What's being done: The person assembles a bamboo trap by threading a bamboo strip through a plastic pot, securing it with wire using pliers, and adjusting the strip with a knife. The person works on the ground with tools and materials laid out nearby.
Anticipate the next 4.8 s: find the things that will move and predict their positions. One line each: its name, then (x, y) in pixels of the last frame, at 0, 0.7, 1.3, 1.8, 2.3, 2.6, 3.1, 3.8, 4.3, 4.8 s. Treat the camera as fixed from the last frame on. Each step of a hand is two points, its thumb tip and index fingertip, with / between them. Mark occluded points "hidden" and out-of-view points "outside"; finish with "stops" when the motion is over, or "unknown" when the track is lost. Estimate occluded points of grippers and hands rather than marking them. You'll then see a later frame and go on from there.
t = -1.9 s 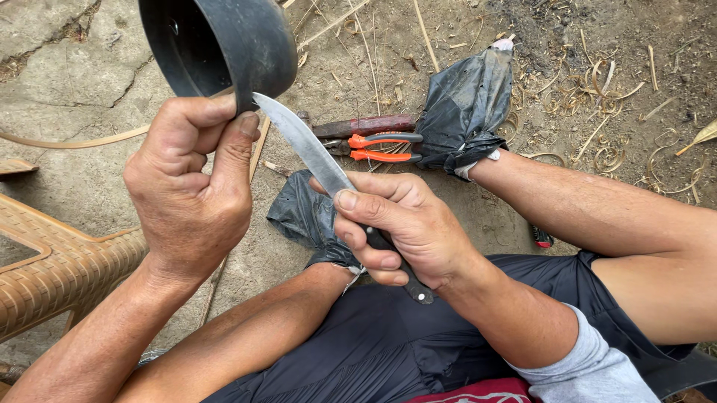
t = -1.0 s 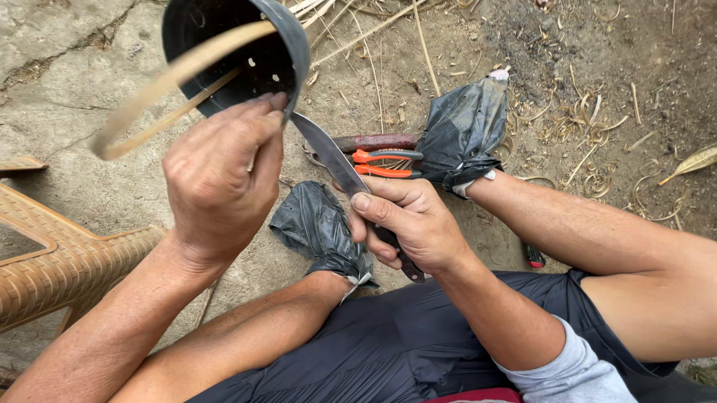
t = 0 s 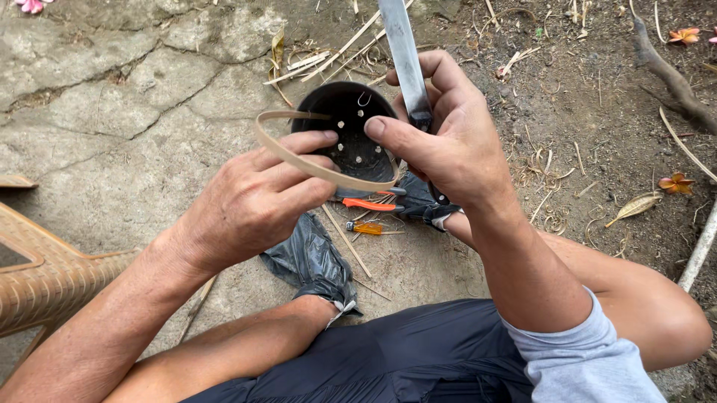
black plastic pot: (346, 134) (331, 116) (316, 131) (334, 175) (349, 239) (355, 253) (355, 256) (354, 251) (345, 239) (350, 226)
looped bamboo strip: (296, 161) (255, 182) (180, 197) (214, 94) (327, 131) (341, 139) (348, 142) (337, 143) (317, 168) (293, 170)
black-handled knife: (417, 103) (425, 126) (405, 138) (414, 184) (423, 228) (414, 233) (412, 236) (413, 235) (407, 232) (402, 225)
thin metal wire: (364, 100) (373, 96) (371, 146) (369, 179) (387, 255) (393, 268) (395, 271) (393, 269) (379, 262) (387, 243)
left hand: (306, 190)/(324, 187) (290, 162)/(287, 112) (271, 125)/(273, 120) (298, 143)/(301, 154) (331, 191)/(328, 205) (337, 201)/(336, 212) (338, 205)/(327, 223) (338, 201)/(340, 210) (328, 199)/(324, 211) (330, 191)/(327, 199)
right hand: (383, 120)/(400, 80) (369, 132)/(411, 104) (378, 160)/(394, 115) (476, 205)/(454, 156) (501, 272)/(438, 217) (489, 272)/(430, 230) (498, 280)/(434, 222) (497, 273)/(432, 221) (488, 278)/(424, 222) (477, 269)/(419, 220)

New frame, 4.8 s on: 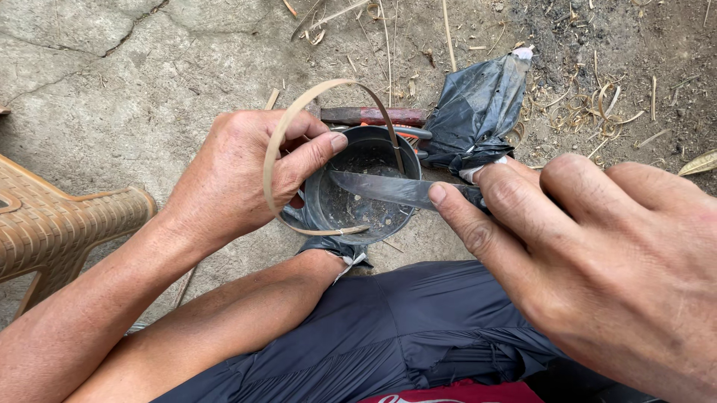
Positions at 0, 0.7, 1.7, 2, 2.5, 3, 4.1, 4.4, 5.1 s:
black plastic pot: (361, 186) (362, 190) (355, 153) (348, 149) (342, 139) (337, 139) (328, 129) (325, 125) (323, 122)
looped bamboo strip: (291, 112) (297, 122) (300, 140) (302, 142) (309, 141) (316, 147) (324, 143) (324, 142) (326, 136)
black-handled knife: (426, 194) (424, 193) (404, 170) (394, 166) (389, 157) (382, 153) (371, 146) (365, 147) (358, 144)
thin metal wire: (406, 209) (403, 214) hidden hidden hidden hidden hidden hidden (365, 135)
left hand: (337, 143)/(335, 150) (341, 146)/(336, 150) (310, 152)/(322, 124) (312, 147)/(319, 122) (319, 132)/(312, 113) (301, 129)/(308, 109) (288, 121)/(299, 93) (283, 117)/(294, 88) (286, 116)/(294, 84)
right hand: (516, 256)/(450, 191) (511, 249)/(447, 187) (466, 217)/(426, 154) (457, 223)/(419, 154) (469, 219)/(416, 148) (459, 205)/(408, 141) (443, 191)/(395, 137) (433, 195)/(390, 139) (396, 178)/(369, 151)

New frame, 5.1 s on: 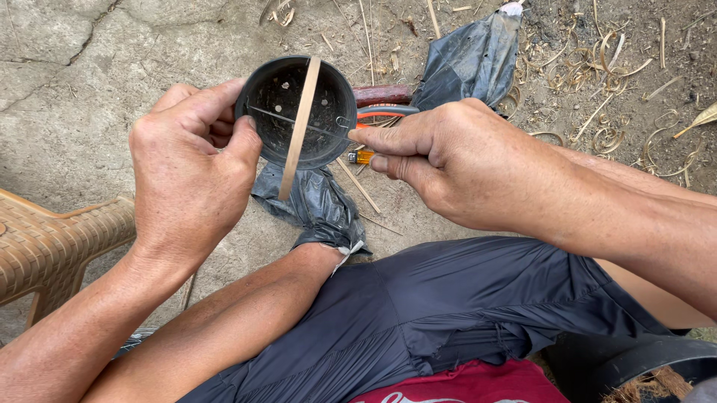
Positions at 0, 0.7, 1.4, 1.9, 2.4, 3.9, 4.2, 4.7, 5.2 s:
black plastic pot: (296, 113) (295, 110) (293, 105) (290, 102) (283, 94) (296, 102) (318, 116) (327, 103) (328, 116)
looped bamboo strip: (300, 128) (301, 126) (290, 122) (271, 115) (236, 108) (136, 92) (210, 109) (378, 130) (394, 134)
black-handled knife: (334, 134) (333, 134) (330, 131) (331, 130) (331, 128) (598, 19) (558, 57) (577, 74) (577, 74)
thin metal wire: (343, 122) (342, 118) (341, 112) (340, 111) (333, 102) (333, 122) (362, 136) hidden hidden
left hand: (255, 111)/(259, 75) (254, 109)/(257, 73) (254, 106)/(257, 67) (249, 104)/(250, 60) (247, 96)/(242, 59) (250, 105)/(255, 69) (273, 117)/(284, 86) (300, 126)/(309, 82) (301, 141)/(310, 85)
right hand: (378, 166)/(346, 139) (380, 171)/(348, 142) (376, 166)/(342, 138) (382, 163)/(345, 129) (399, 167)/(350, 117) (586, 32)/(592, 8) (538, 57)/(553, 38) (314, 131)/(298, 100) (311, 133)/(302, 113)

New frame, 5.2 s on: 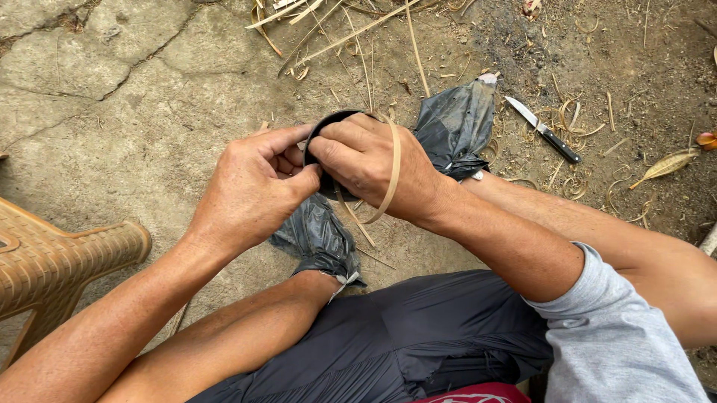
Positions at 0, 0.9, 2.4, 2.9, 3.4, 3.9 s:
black plastic pot: (339, 151) (338, 155) (341, 168) (344, 165) (329, 163) (322, 165)
looped bamboo strip: (395, 168) (400, 166) (406, 174) (387, 155) (350, 105) (330, 97)
left hand: (314, 171)/(325, 126) (305, 160)/(299, 120) (309, 164)/(311, 129) (309, 155)/(322, 125) (291, 138)/(312, 124) (281, 139)/(303, 125)
right hand: (323, 164)/(319, 146) (317, 164)/(322, 153) (330, 176)/(326, 159) (325, 141)/(323, 130) (316, 129)/(316, 118) (317, 137)/(301, 122)

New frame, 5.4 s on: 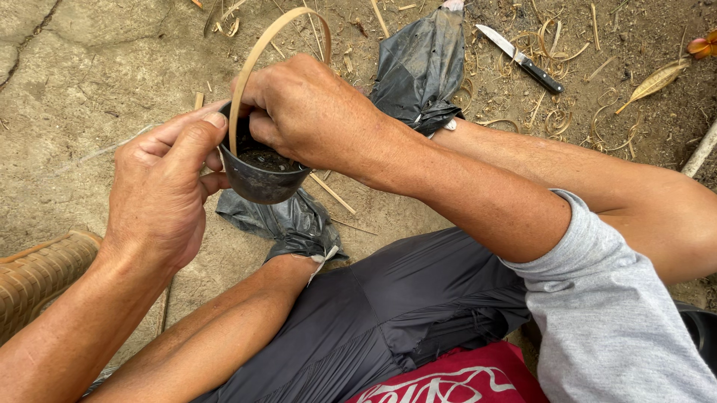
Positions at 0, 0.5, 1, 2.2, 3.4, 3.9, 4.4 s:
black plastic pot: (263, 154) (263, 149) (264, 143) (260, 109) (281, 119) (282, 113) (268, 101)
looped bamboo strip: (260, 47) (270, 53) (269, 47) (350, 94) (394, 119) (379, 131) (380, 127)
thin metal wire: (118, 146) (129, 76) (139, 75) hidden (197, 45) (212, 64) (185, 52)
left hand: (215, 121)/(238, 104) (218, 121)/(236, 100) (217, 116)/(238, 95) (235, 140)/(216, 78) (256, 147)/(207, 59) (238, 128)/(171, 40) (225, 118)/(149, 32)
right hand: (243, 122)/(232, 112) (246, 126)/(233, 115) (254, 126)/(237, 106) (246, 100)/(234, 86) (252, 99)/(250, 88) (256, 107)/(252, 95) (242, 101)/(232, 84)

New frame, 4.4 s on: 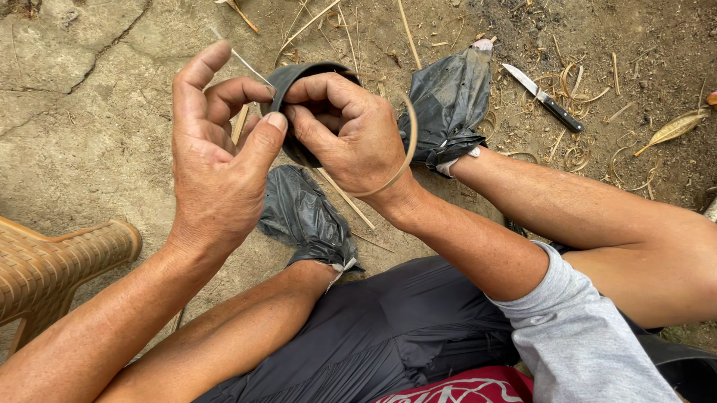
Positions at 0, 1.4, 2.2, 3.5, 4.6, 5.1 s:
black plastic pot: (314, 114) (289, 137) (321, 223) (319, 212) (259, 141) (274, 148)
looped bamboo strip: (411, 146) (325, 153) (333, 311) (347, 260) (294, 163) (347, 195)
orange-handled pliers: hidden (362, 148) (362, 148) (362, 148) (362, 148) (343, 145)
thin metal wire: (249, 67) (251, 90) (331, 181) (321, 169) (258, 58) (296, 62)
left hand: (275, 126)/(223, 49) (243, 112)/(217, 53) (319, 184)/(332, 124) (314, 172)/(316, 115) (236, 106)/(233, 99) (260, 111)/(258, 95)
right hand: (291, 113)/(283, 98) (365, 156)/(351, 147) (340, 179)/(344, 169) (337, 187)/(347, 173) (425, 91)/(454, 113) (351, 170)/(336, 119)

